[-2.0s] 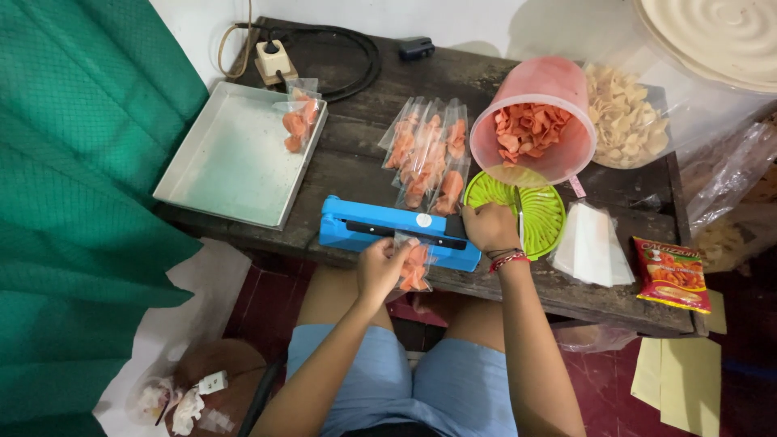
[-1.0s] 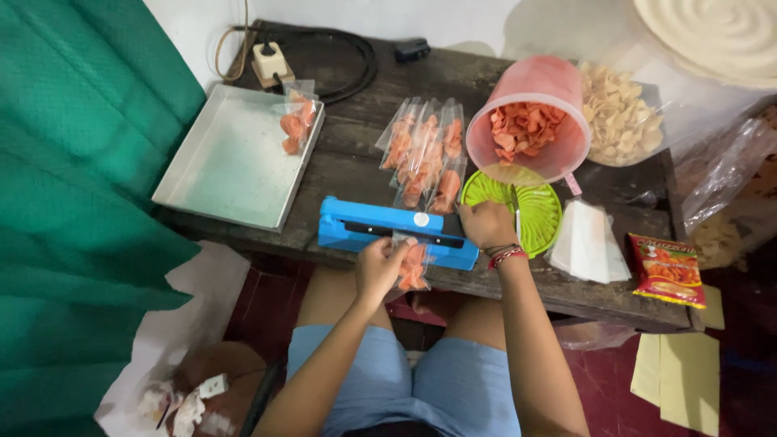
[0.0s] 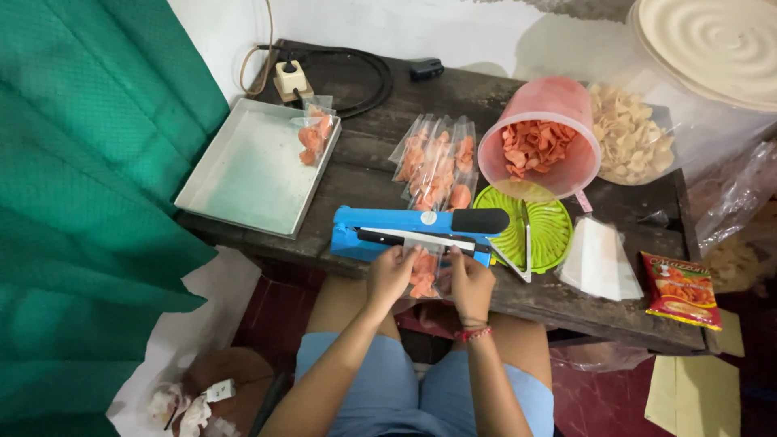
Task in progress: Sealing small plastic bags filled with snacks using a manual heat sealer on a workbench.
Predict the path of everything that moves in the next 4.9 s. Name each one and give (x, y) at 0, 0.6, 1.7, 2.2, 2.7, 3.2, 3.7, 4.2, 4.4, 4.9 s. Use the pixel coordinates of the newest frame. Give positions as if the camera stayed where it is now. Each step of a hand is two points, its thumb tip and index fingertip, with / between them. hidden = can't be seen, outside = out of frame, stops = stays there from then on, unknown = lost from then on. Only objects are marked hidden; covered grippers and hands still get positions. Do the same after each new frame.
small clear bag of orange snacks: (424, 269) (423, 273) (429, 290) (430, 293) (431, 293) (428, 287) (316, 181) (305, 138) stops
left hand: (419, 249)/(413, 261) (411, 246)/(410, 265) (436, 284)/(423, 283) (434, 281)/(422, 288) (437, 287)/(425, 288) (432, 282)/(422, 276) (302, 171)/(300, 176) (299, 131)/(295, 131) (300, 134)/(289, 134) (319, 138)/(291, 112)
right hand: (453, 249)/(442, 265) (440, 251)/(434, 260) (473, 261)/(464, 273) (452, 269)/(456, 265) (449, 274)/(447, 273) (449, 277)/(450, 274) (467, 276)/(463, 257) (448, 276)/(443, 269) (442, 274)/(438, 270) (439, 276)/(435, 272)

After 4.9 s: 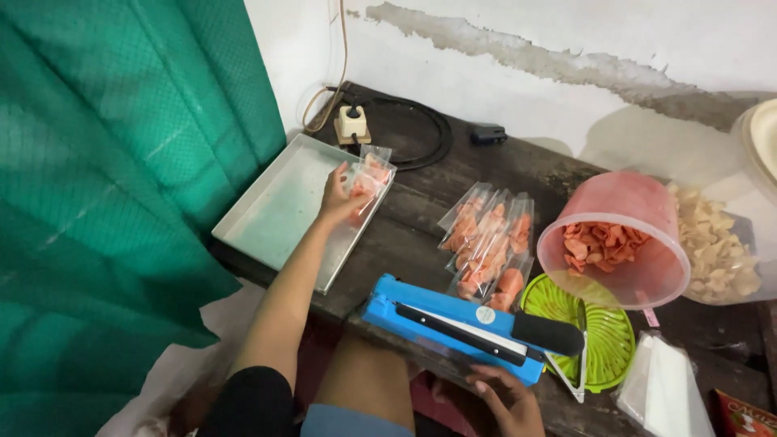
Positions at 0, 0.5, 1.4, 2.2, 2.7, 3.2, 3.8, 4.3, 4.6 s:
small clear bag of orange snacks: (361, 194) (365, 190) (361, 188) (364, 191) (366, 193) (349, 222) stops
small clear bag of orange snacks: (482, 266) (482, 266) (482, 266) (482, 266) (482, 266) (481, 264) (493, 240) (578, 434) outside
left hand: (369, 194)/(345, 163) (375, 192)/(357, 150) (360, 189)/(345, 164) (364, 193)/(363, 177) (376, 199)/(380, 183) (475, 254)/(471, 251) (494, 224)/(486, 218) outside/(584, 404) outside/(584, 389)
right hand: (478, 380)/(472, 370) (475, 379)/(470, 369) (465, 400)/(460, 377) (467, 390)/(462, 375) (506, 383)/(496, 393) (546, 392)/(532, 397) (565, 400)/(549, 406) (604, 420)/(612, 411) (623, 436)/(622, 431)

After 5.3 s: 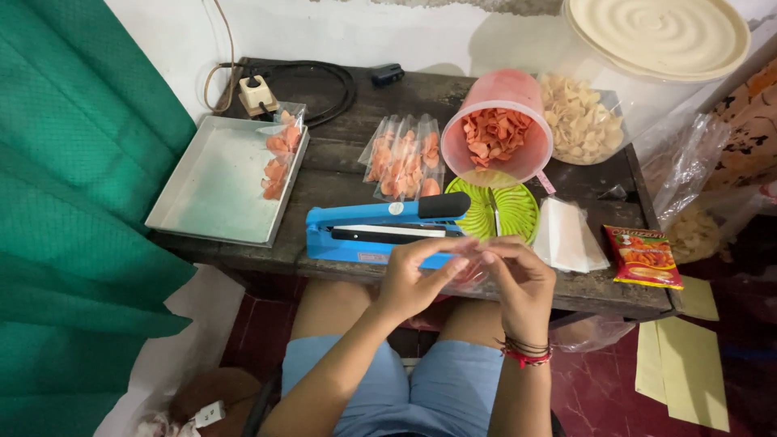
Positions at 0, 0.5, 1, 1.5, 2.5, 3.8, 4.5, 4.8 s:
small clear bag of orange snacks: (467, 267) (456, 273) (462, 279) (451, 282) (444, 302) (432, 284) (423, 277) (424, 278)
left hand: (470, 257)/(475, 238) (461, 249)/(467, 245) (477, 280)/(469, 256) (460, 265)/(456, 256) (423, 264)/(442, 254) (425, 262)/(430, 261) (414, 257)/(415, 255) (415, 256)/(416, 255)
right hand: (480, 251)/(480, 249) (479, 254)/(479, 254) (491, 254)/(491, 253) (481, 251)/(479, 252) (472, 265)/(471, 251) (455, 260)/(457, 239) (441, 261)/(439, 261) (443, 261)/(442, 262)

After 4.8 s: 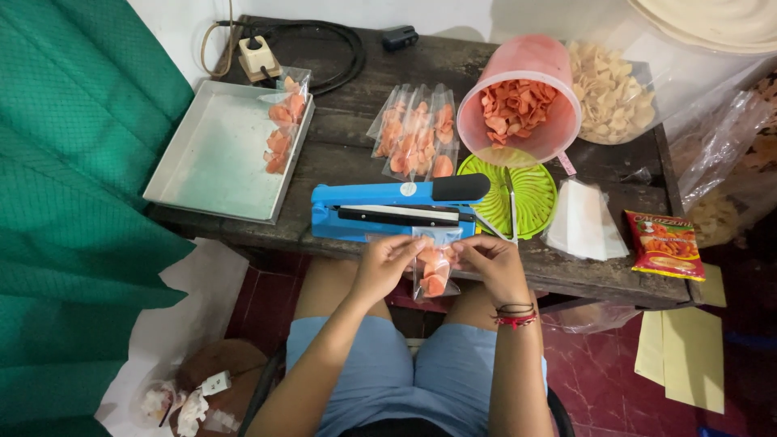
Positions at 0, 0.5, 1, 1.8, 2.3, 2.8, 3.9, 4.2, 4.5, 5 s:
small clear bag of orange snacks: (435, 263) (428, 264) (425, 261) (418, 253) (415, 252) (416, 253) (413, 248) stops
left hand: (426, 240)/(427, 238) (418, 241)/(419, 237) (414, 239)/(414, 233) (404, 233)/(413, 246) (403, 232)/(411, 237) (403, 233)/(411, 246) (411, 233)/(408, 249) (414, 230)/(409, 242) stops
right hand: (455, 245)/(453, 246) (448, 249)/(446, 246) (445, 244)/(444, 243) (437, 240)/(436, 240) (436, 239)/(433, 239) (436, 240)/(434, 241) (433, 230)/(433, 233) (429, 231)/(430, 233) (480, 222)/(472, 237) (446, 157)/(453, 175)

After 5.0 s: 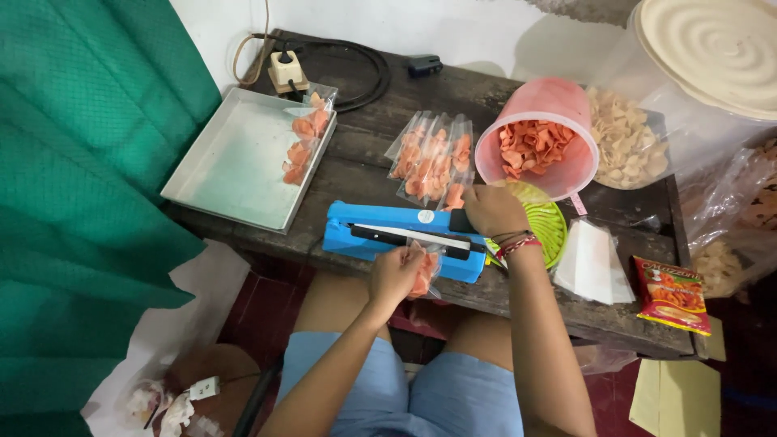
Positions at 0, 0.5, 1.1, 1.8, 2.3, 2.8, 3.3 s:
right hand: (462, 188)/(467, 205) (467, 208)/(465, 218) (465, 212)/(464, 223) (458, 216)/(469, 244) (455, 215)/(470, 241) (453, 216)/(471, 235) (454, 214)/(464, 226)

